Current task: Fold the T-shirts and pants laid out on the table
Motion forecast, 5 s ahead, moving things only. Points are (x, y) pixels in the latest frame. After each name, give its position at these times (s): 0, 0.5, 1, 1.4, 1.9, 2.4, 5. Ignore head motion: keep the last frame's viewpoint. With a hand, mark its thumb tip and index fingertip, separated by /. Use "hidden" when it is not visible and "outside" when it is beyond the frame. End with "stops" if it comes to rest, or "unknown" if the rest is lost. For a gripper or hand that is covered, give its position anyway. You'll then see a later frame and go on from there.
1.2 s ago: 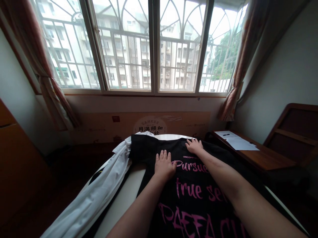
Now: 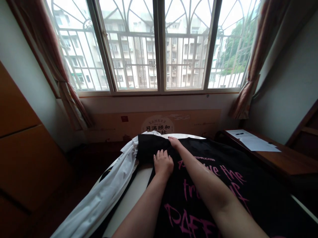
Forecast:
left hand: (169, 156)/(167, 151) (160, 141)/(159, 138) (144, 139)/(142, 134) (143, 131)/(146, 130) (167, 156)/(166, 156) (177, 173)/(173, 161) (175, 169)/(171, 158)
right hand: (169, 139)/(167, 135) (171, 143)/(167, 140) (165, 148)/(167, 141) (164, 146)/(166, 140) (169, 142)/(171, 138) (168, 144)/(169, 139) unknown

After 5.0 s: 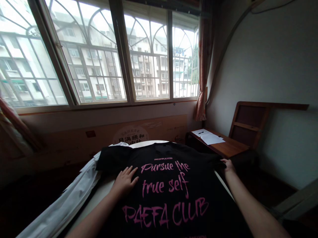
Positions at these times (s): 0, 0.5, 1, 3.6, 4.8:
left hand: (138, 177)/(137, 168) (138, 178)/(137, 168) (139, 179)/(137, 169) (118, 178)/(124, 166) (135, 171)/(133, 164)

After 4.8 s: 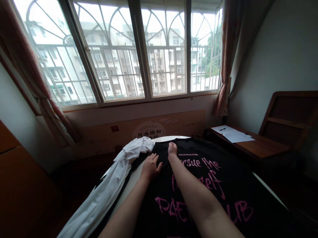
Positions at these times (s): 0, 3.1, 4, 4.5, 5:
black T-shirt with pink lettering: (199, 190) (196, 188) (192, 189) stops
right hand: (167, 142)/(166, 139) (232, 165)/(222, 156) (211, 138)/(210, 136) unknown

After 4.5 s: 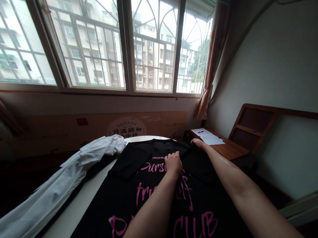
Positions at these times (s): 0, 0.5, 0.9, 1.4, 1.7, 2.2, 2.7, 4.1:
left hand: (178, 158)/(179, 152) (178, 158)/(180, 153) (197, 170)/(192, 160) (196, 169)/(191, 159) (196, 169)/(191, 159) (196, 169)/(190, 158) (194, 176)/(193, 171) (208, 206)/(205, 186)

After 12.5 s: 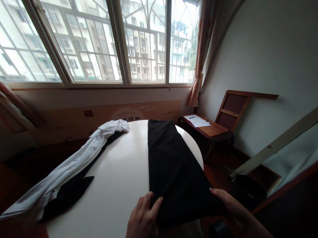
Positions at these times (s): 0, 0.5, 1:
black T-shirt with pink lettering: (173, 167) (167, 173) (166, 173)
right hand: (210, 190)/(206, 194) (206, 212)/(196, 211) (207, 207)/(205, 205)

